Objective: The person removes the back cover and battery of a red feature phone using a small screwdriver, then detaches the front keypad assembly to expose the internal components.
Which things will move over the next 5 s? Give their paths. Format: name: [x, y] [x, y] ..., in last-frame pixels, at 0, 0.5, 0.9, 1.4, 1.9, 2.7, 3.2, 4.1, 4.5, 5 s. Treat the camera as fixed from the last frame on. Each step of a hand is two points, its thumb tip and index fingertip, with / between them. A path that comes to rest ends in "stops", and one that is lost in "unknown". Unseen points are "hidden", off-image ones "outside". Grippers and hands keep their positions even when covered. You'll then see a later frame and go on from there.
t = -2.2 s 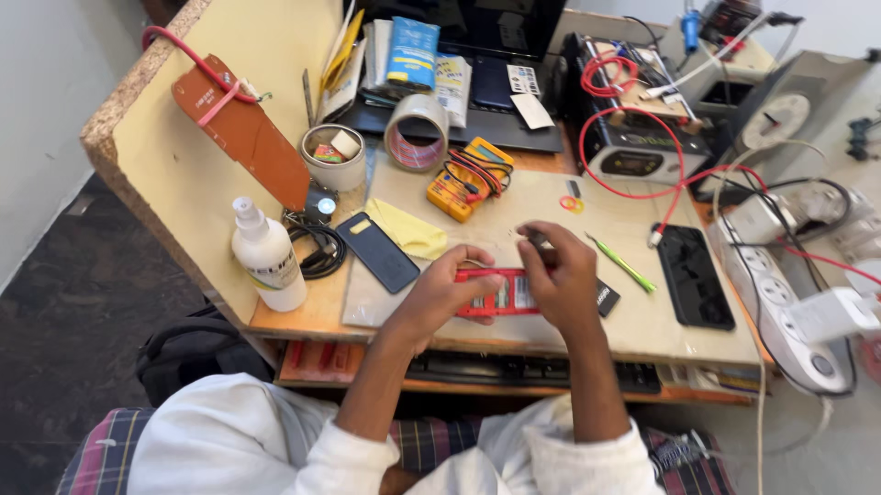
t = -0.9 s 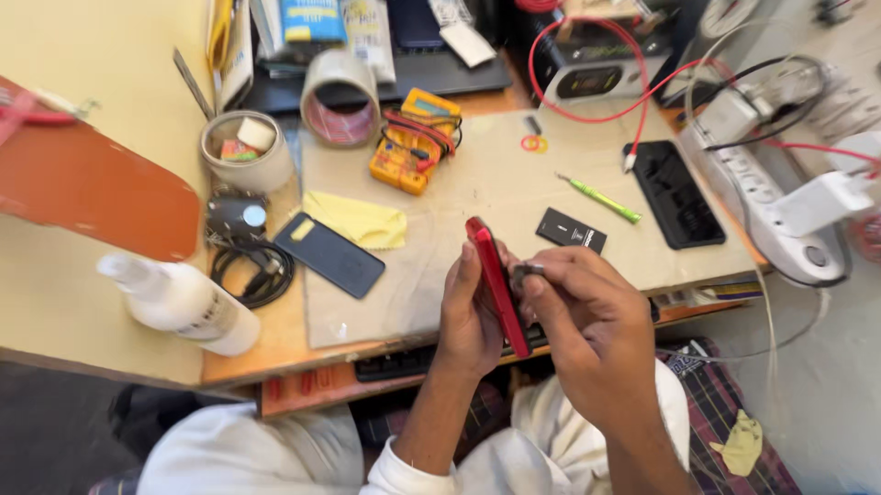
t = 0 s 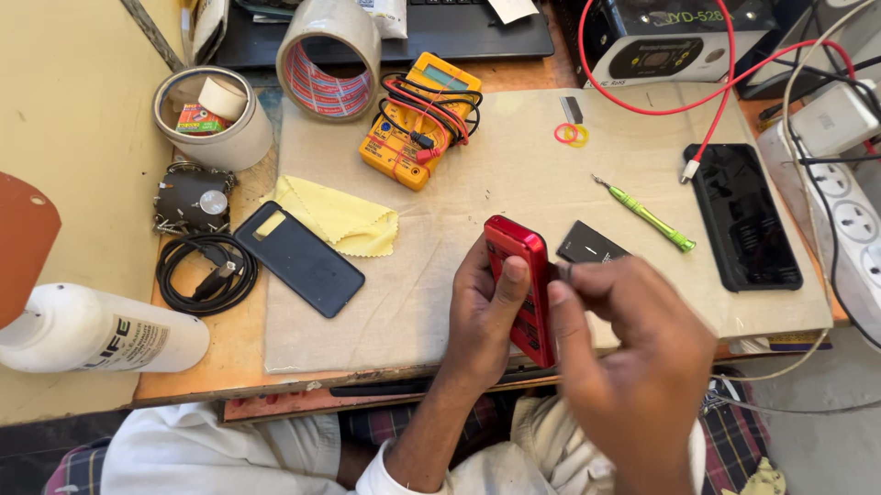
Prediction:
red feature phone body: [524, 286] [532, 298] [530, 306] [522, 303] [517, 297] [520, 297] [516, 283] [531, 285] [540, 282] [506, 259]
small metal razor blade: [559, 272] [571, 276] [566, 278] [553, 280] [544, 299] [548, 299] [561, 286] [573, 326] [566, 334] [548, 326]
left hand: [515, 263]/[529, 251] [522, 271]/[540, 230] [520, 273]/[534, 210] [533, 289]/[524, 215] [507, 259]/[523, 214] [520, 261]/[523, 215] [547, 258]/[533, 236] [575, 268]/[548, 238] [582, 272]/[542, 201] [529, 227]/[522, 212]
right hand: [559, 289]/[572, 279] [568, 284]/[575, 277] [570, 291]/[579, 292] [558, 299]/[573, 295] [547, 314]/[544, 312] [547, 308]/[554, 304] [565, 303]/[572, 299] [577, 338]/[588, 341] [570, 347]/[576, 343] [546, 336]/[543, 329]

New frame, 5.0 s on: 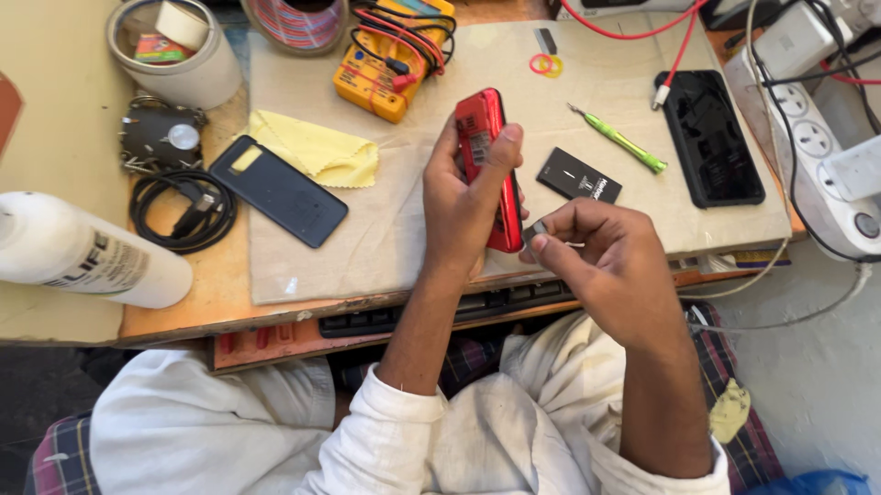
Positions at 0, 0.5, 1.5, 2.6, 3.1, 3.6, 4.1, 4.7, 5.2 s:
red feature phone body: [491, 170] [477, 165] [433, 160] [437, 174] [415, 176] [407, 175] [402, 174] [432, 174] [428, 183]
black front keypad cover: hidden hidden hidden [443, 175] [424, 167] [402, 177] [399, 176] [432, 176] [428, 185]
small metal razor blade: [533, 232] [522, 234] [476, 213] [474, 218] [478, 226] [480, 227] [478, 226] [492, 220] [483, 218]
left hand: [512, 133]/[504, 126] [508, 136]/[484, 115] [396, 111]/[435, 129] [390, 118]/[438, 132] [356, 134]/[420, 122] [317, 139]/[418, 94] [315, 141]/[412, 93] [350, 131]/[458, 100] [349, 138]/[458, 115]
right hand: [532, 241]/[528, 236] [520, 243]/[521, 240] [474, 222]/[480, 219] [481, 229]/[483, 216] [484, 237]/[487, 233] [487, 241]/[482, 220] [481, 236]/[480, 223] [489, 229]/[491, 215] [481, 223]/[492, 214]

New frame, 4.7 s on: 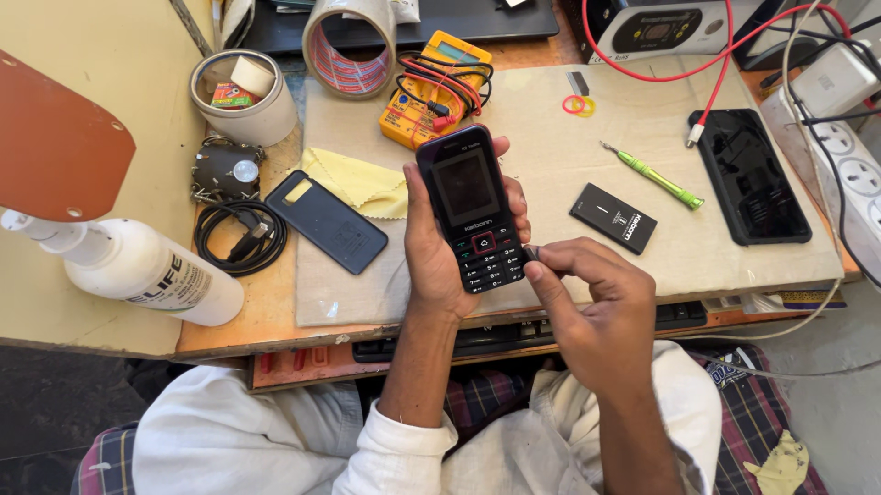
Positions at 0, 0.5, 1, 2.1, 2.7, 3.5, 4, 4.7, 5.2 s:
red feature phone body: [472, 209] [469, 218] [482, 226] [482, 212] [468, 201] [484, 205] [489, 213] [480, 212] [481, 213]
black front keypad cover: [472, 210] [470, 219] [483, 227] [486, 213] [473, 191] [488, 181] [489, 184] [546, 182] [563, 134]
small metal razor blade: [531, 254] [521, 252] [533, 233] hidden hidden hidden hidden hidden [548, 195]
left hand: [397, 168]/[499, 140] [396, 175]/[500, 154] [414, 176]/[522, 168] [414, 171]/[505, 152] [416, 167]/[483, 140] [456, 163]/[478, 131] [464, 169]/[483, 147] [417, 166]/[480, 150] [420, 164]/[476, 138]
right hand: [528, 263]/[530, 249] [521, 258]/[532, 249] [537, 241]/[546, 235] [535, 184]/[542, 168] [472, 239]/[480, 171] [490, 205]/[502, 156] [494, 202]/[495, 160] [569, 150]/[531, 149] [575, 98]/[561, 118]

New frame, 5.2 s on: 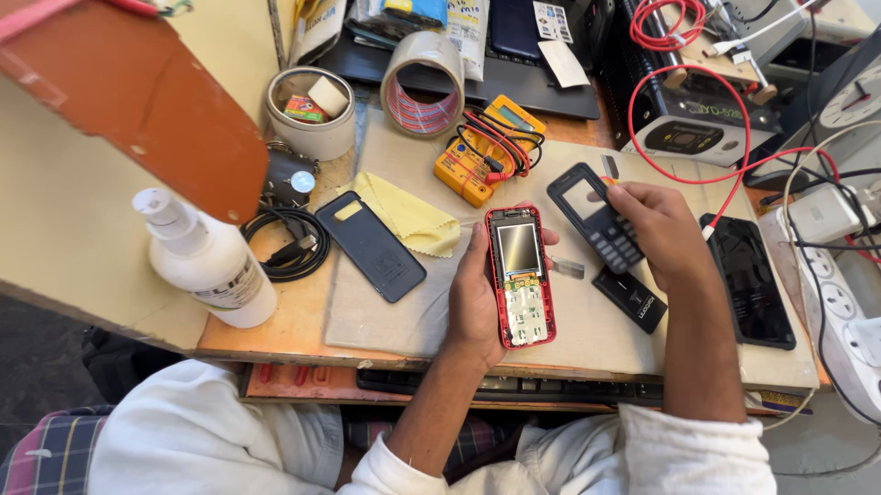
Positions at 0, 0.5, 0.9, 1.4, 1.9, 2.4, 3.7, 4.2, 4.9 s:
red feature phone body: [520, 276] [526, 275] [536, 275] [542, 280] [528, 277] [529, 278] [502, 270] [513, 278] [531, 281]
small metal razor blade: [567, 268] [567, 268] [567, 268] [567, 268] [567, 268] [567, 268] [567, 268] [571, 263] [565, 241]
left hand: [475, 222]/[528, 208] [480, 221]/[535, 206] [488, 218]/[556, 224] [496, 226]/[560, 213] [480, 226]/[539, 211] [481, 232]/[536, 213] [444, 236]/[488, 201] [453, 237]/[504, 210] [479, 246]/[527, 215]
right hand: [611, 189]/[593, 201] [612, 259]/[597, 269] [552, 312]/[527, 304] [555, 313]/[531, 305] [568, 322]/[562, 297] [569, 341]/[555, 308] [602, 279]/[609, 263] [575, 278]/[584, 265] [574, 249]/[584, 239]

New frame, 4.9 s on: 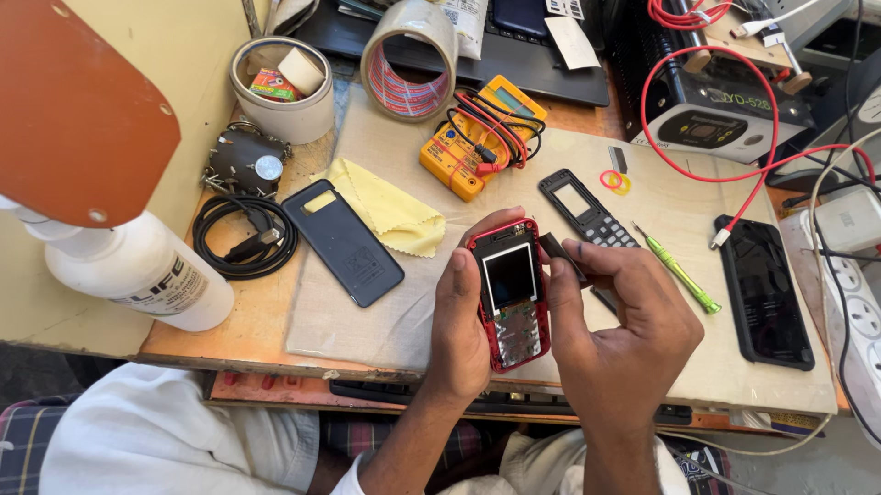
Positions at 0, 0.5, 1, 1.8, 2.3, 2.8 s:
red feature phone body: [512, 294] [513, 297] [549, 293] [497, 281] [494, 289] [494, 280]
small metal razor blade: [553, 249] [554, 265] [580, 295] [571, 275] stops
left hand: [451, 252]/[513, 215] [470, 279]/[521, 228] [525, 313]/[555, 252] [435, 245]/[495, 210] [453, 283]/[491, 225] [459, 271]/[487, 218]
right hand: [564, 259]/[576, 249] [555, 288]/[570, 271] [580, 314]/[595, 294] [533, 337]/[562, 304] [510, 358]/[536, 312] [543, 350]/[570, 314]

